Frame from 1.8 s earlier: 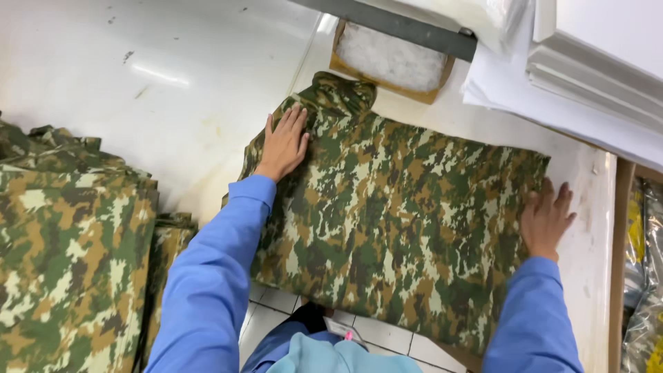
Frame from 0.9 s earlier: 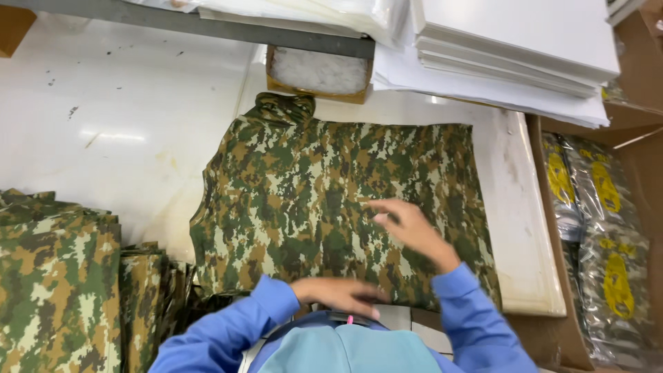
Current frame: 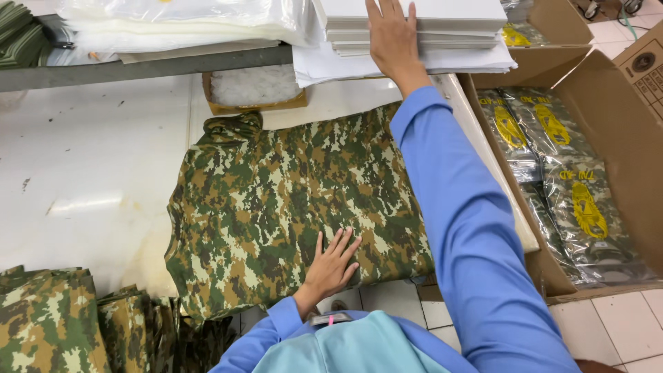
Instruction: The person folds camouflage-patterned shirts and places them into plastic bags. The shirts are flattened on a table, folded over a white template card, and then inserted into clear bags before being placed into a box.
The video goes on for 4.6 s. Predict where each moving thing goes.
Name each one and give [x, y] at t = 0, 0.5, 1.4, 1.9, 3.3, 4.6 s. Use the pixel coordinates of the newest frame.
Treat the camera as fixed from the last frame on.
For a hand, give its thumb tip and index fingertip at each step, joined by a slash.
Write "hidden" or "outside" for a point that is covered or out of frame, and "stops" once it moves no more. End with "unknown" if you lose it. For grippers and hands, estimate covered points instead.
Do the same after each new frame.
white template card: [420, 8] [412, 4] outside outside [366, 105] [322, 209]
left hand: [360, 269]/[361, 243] [360, 268]/[363, 243] [359, 267]/[361, 241] [358, 267]/[360, 241] [279, 204]/[301, 179] [265, 258]/[232, 242]
right hand: [375, 27]/outside [401, 35]/[385, 37] [382, 35]/[378, 23] [387, 19]/[383, 19] [357, 184]/[347, 177] [415, 199]/[429, 183]

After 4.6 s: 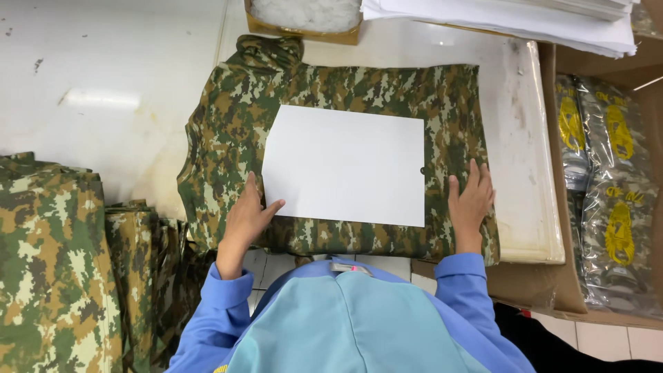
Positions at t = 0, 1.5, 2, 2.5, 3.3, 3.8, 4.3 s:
white template card: [347, 166] [362, 168] [358, 160] [318, 171] [287, 158] [302, 162] [293, 167]
left hand: [284, 207]/[251, 182] [247, 227]/[231, 209] [242, 216]/[226, 199] [240, 204]/[244, 199] [213, 216]/[202, 197] [220, 223]/[197, 210] [206, 222]/[189, 213]
right hand: [455, 181]/[476, 167] [348, 142]/[352, 115] [354, 105]/[348, 107] [344, 135]/[343, 111] [365, 185]/[371, 169] [377, 182]/[384, 165] [363, 190]/[373, 171]

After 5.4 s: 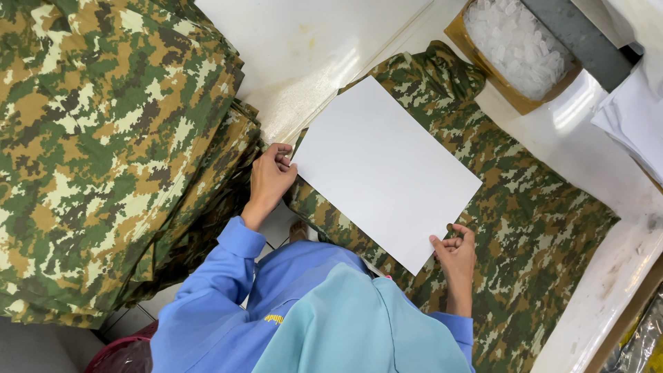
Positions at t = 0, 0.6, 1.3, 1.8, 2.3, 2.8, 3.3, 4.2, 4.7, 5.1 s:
camouflage T-shirt: [451, 207] [451, 207] [451, 207] [451, 207] [477, 222] [477, 243] [473, 199] [480, 213] [472, 220] [485, 214]
white template card: [383, 171] [385, 170] [383, 171] [388, 133] stops
left hand: [294, 173]/[291, 158] [294, 174]/[288, 158] [294, 172]/[288, 157] [280, 178]/[269, 165] [332, 259]/[326, 246] [311, 297]/[304, 292] [398, 142]/[406, 143] [352, 186]/[385, 142] [412, 229]/[418, 222] [421, 229]/[425, 220]
right hand: [434, 242]/[456, 233] [435, 243]/[456, 234] [433, 243]/[455, 234] [462, 238]/[484, 224] [437, 232]/[422, 200] [431, 228]/[415, 197] [433, 226]/[429, 201] [415, 223]/[437, 195] outside/[513, 370] [562, 326]/[562, 331]

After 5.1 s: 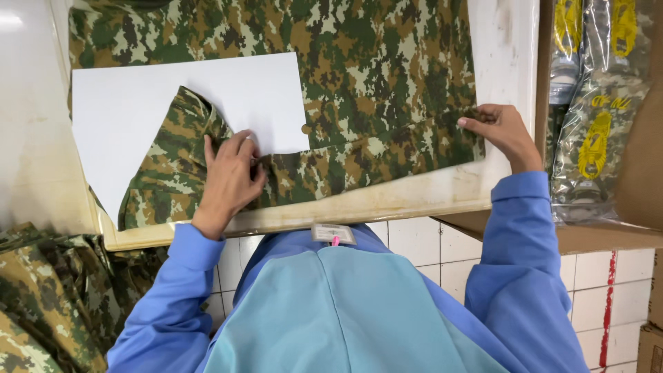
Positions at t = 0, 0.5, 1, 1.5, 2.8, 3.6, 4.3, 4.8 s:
camouflage T-shirt: [306, 98] [308, 99] [299, 88] [253, 109] [273, 89] [295, 114] [210, 129] [200, 132]
left hand: [263, 176]/[256, 166] [285, 157]/[278, 155] [281, 160]/[271, 127] [173, 152]/[177, 136] [127, 116]/[128, 108] [298, 145]/[298, 122] [144, 194]/[129, 171] [146, 159]/[146, 163]
right hand: [461, 128]/[470, 127] [483, 113]/[483, 119] [475, 108]/[487, 97] [214, 150]/[195, 141] [485, 57]/[480, 47] [440, 107]/[441, 80] [210, 138]/[198, 145] [142, 154]/[147, 146]

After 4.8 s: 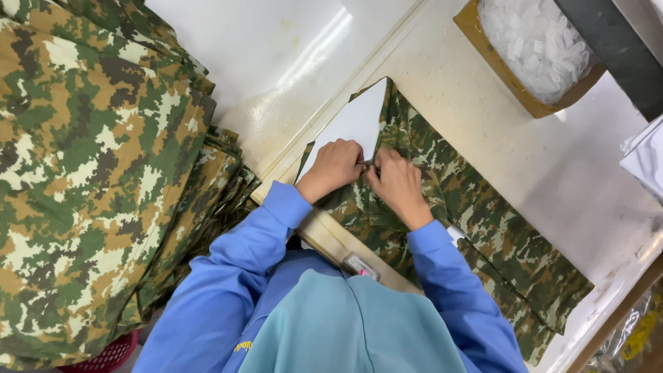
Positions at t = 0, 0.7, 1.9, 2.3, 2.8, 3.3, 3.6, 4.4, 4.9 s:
camouflage T-shirt: [445, 212] [448, 215] [455, 205] [446, 201] [444, 213] [444, 223] [446, 227] [457, 232] [465, 229]
small clear plastic clip: hidden hidden hidden [566, 23] [374, 153] [348, 179] hidden hidden hidden
left hand: [360, 171]/[355, 172] [356, 156]/[351, 165] [362, 155]/[361, 155] [360, 154]/[360, 153] [358, 162]/[359, 157] [352, 168]/[355, 158] [350, 170]/[349, 162] [354, 168]/[357, 160] [381, 173]/[405, 139]
right hand: [372, 173]/[381, 172] [368, 177]/[364, 164] [523, 41]/[528, 26] [545, 35]/[541, 34] [377, 159]/[372, 151] [365, 159]/[358, 158] [351, 155]/[346, 161] [371, 158]/[356, 168] [461, 238]/[456, 217]

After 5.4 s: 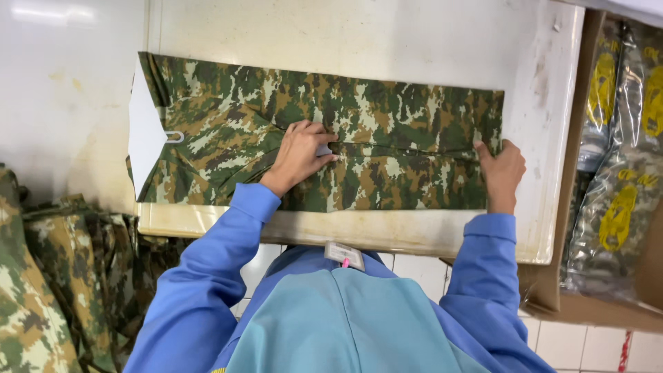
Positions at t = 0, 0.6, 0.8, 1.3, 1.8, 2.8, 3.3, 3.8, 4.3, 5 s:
camouflage T-shirt: [326, 140] [307, 146] [279, 150] [267, 154] [280, 151] [229, 76] [276, 127] [279, 128] [275, 132] [275, 132]
white template card: [147, 130] [223, 129] [224, 122] [271, 60] [290, 64] [324, 160] [303, 218] hidden hidden hidden
left hand: [335, 165]/[336, 147] [352, 200]/[358, 166] [281, 207]/[269, 180] [224, 118]/[231, 107] [222, 83]/[231, 94] [76, 150]/[59, 151] [233, 232]/[232, 218] [283, 234]/[283, 227] [174, 84]/[177, 58] unknown
right hand: [478, 147]/[503, 151] [462, 138]/[455, 111] [216, 131]/[225, 106] [306, 146]/[323, 147] [333, 74]/[336, 84] [387, 132]/[410, 140] [358, 208]/[344, 209] [322, 81]/[327, 51] outside outside

